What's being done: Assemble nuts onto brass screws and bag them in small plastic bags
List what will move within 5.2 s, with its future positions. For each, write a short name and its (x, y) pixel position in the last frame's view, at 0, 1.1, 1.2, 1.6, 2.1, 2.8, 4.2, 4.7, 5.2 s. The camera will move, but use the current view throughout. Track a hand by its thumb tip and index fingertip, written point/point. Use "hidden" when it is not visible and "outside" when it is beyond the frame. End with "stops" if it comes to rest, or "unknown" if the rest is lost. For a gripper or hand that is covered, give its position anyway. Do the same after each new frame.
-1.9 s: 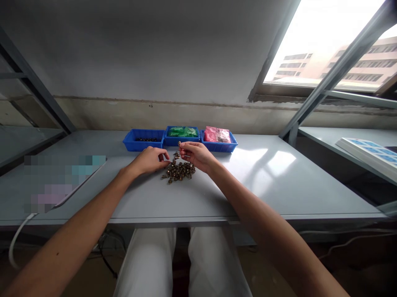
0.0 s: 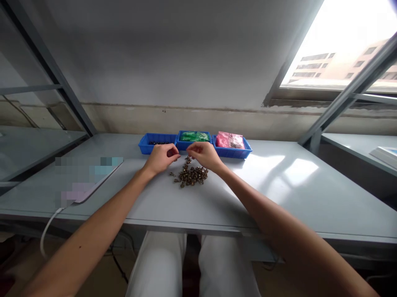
brass screw: (180, 155) (176, 143) (176, 143) (177, 144) hidden hidden hidden hidden hidden
brass screw: hidden hidden hidden hidden (206, 170) (207, 169) (204, 149) stops
left hand: (182, 156)/(178, 156) (175, 141)/(168, 138) (175, 142)/(170, 138) (175, 142)/(171, 139) (171, 138)/(165, 135) (182, 161)/(182, 163) (174, 176)/(170, 171) (174, 174)/(172, 172) (174, 173)/(177, 173)
right hand: (188, 151)/(187, 153) (197, 164)/(192, 162) (197, 164)/(192, 163) (198, 166)/(195, 165) (209, 171)/(203, 165) (210, 171)/(207, 171) (207, 147)/(203, 151) stops

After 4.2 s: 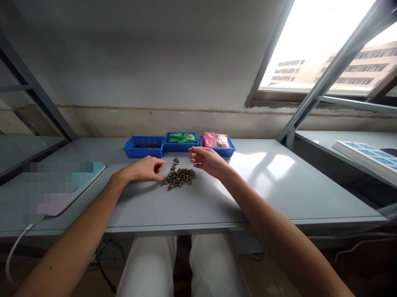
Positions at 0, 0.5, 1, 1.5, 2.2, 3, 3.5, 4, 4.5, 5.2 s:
brass screw: (190, 149) (190, 150) (188, 151) (176, 153) hidden hidden hidden hidden hidden hidden
brass screw: hidden hidden (163, 173) (165, 168) (166, 164) (168, 153) (161, 144) (161, 146) (160, 146) (161, 142)
left hand: (162, 178)/(157, 174) (161, 177)/(159, 174) (162, 175)/(164, 175) (165, 168)/(165, 170) (165, 166)/(168, 166) (170, 153)/(167, 154) (161, 146)/(159, 144) (161, 147)/(157, 147) (161, 148)/(156, 150) (160, 146)/(160, 143)
right hand: (193, 147)/(190, 151) (192, 148)/(189, 151) (192, 149)/(189, 151) (175, 153)/(176, 157) (176, 156)/(174, 157) (184, 160)/(181, 162) stops

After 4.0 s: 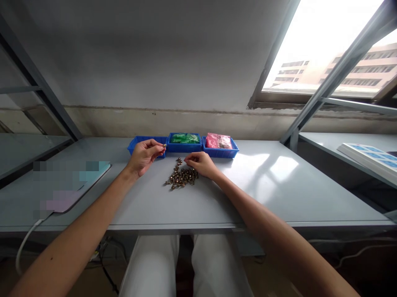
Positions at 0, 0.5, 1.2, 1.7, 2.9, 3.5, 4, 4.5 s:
left hand: (165, 148)/(161, 147) (165, 148)/(160, 150) (164, 147)/(164, 144) (147, 139)/(150, 136) (177, 170)/(179, 171) (177, 171)/(178, 170) (176, 169)/(176, 167) (174, 169)/(172, 172)
right hand: (187, 161)/(184, 163) (187, 162)/(184, 163) (187, 162)/(184, 163) (184, 165)/(179, 162) (185, 157)/(185, 159) (187, 155)/(187, 154) (185, 158)/(185, 157) (185, 158)/(185, 157)

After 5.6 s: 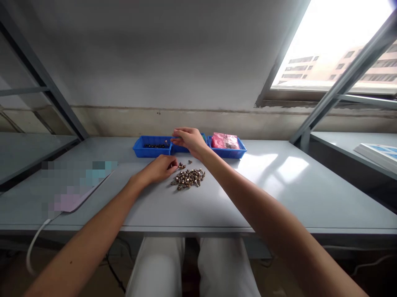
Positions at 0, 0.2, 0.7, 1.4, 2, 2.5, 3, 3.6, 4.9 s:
brass screw: (179, 166) (179, 166) (179, 151) (180, 150) (179, 149) hidden hidden hidden hidden
brass screw: hidden hidden hidden hidden hidden hidden (186, 165) (195, 150) hidden
left hand: (177, 167)/(176, 170) (177, 167)/(177, 170) (181, 154)/(179, 155) (181, 153)/(180, 155) (182, 152)/(180, 154) (160, 145)/(162, 144) (180, 165)/(185, 166) (181, 166)/(179, 166) (181, 168)/(181, 168)
right hand: (174, 132)/(173, 131) (181, 140)/(180, 143) (192, 162)/(191, 161) (196, 163)/(194, 164) (196, 164)/(194, 165) (195, 165)/(192, 166) (190, 164)/(187, 164) (195, 150)/(195, 152) (172, 136)/(172, 132)

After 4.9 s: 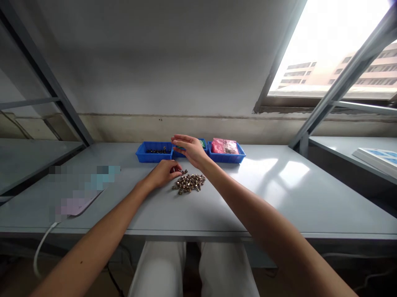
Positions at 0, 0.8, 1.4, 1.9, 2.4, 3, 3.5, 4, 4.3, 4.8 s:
brass screw: hidden (180, 169) (180, 156) (180, 156) (180, 151) hidden hidden hidden hidden hidden
brass screw: hidden hidden hidden hidden hidden (188, 170) (192, 161) (196, 157) (196, 156) (192, 161)
left hand: (183, 173)/(182, 172) (180, 169)/(180, 170) (181, 158)/(181, 158) (181, 158)/(180, 159) (179, 153)/(179, 153) (178, 167)/(180, 168) (181, 172)/(186, 171) (182, 173)/(183, 175) stops
right hand: (174, 142)/(174, 138) (191, 166)/(188, 167) (191, 168)/(188, 169) (192, 170)/(188, 170) (189, 172)/(185, 170) (191, 170)/(187, 170) (195, 158)/(193, 160) stops

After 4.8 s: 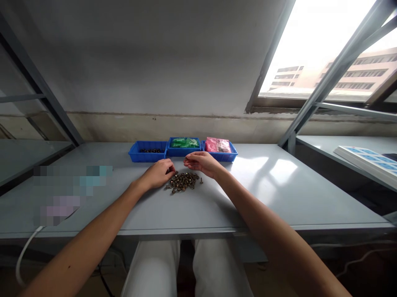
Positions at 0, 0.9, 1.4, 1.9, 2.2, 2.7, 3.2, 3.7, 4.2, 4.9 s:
brass screw: hidden (175, 169) (173, 152) (172, 151) (171, 150) hidden hidden hidden hidden hidden
brass screw: (202, 181) (202, 181) (202, 181) (202, 181) (202, 181) (202, 181) (201, 180) (194, 162) (192, 155) (194, 152)
left hand: (175, 172)/(175, 174) (175, 168)/(175, 170) (174, 154)/(175, 155) (173, 153)/(173, 154) (173, 154)/(174, 154) (146, 137)/(144, 139) (176, 167)/(175, 169) (175, 168)/(175, 170) (176, 171)/(176, 173) (176, 174)/(177, 176)
right hand: (187, 156)/(187, 159) (185, 156)/(184, 157) (191, 168)/(188, 168) (194, 167)/(191, 168) (193, 168)/(191, 168) (201, 170)/(198, 168) (203, 179)/(202, 179) (196, 162)/(197, 161) (194, 155)/(193, 154) (196, 154)/(196, 152)

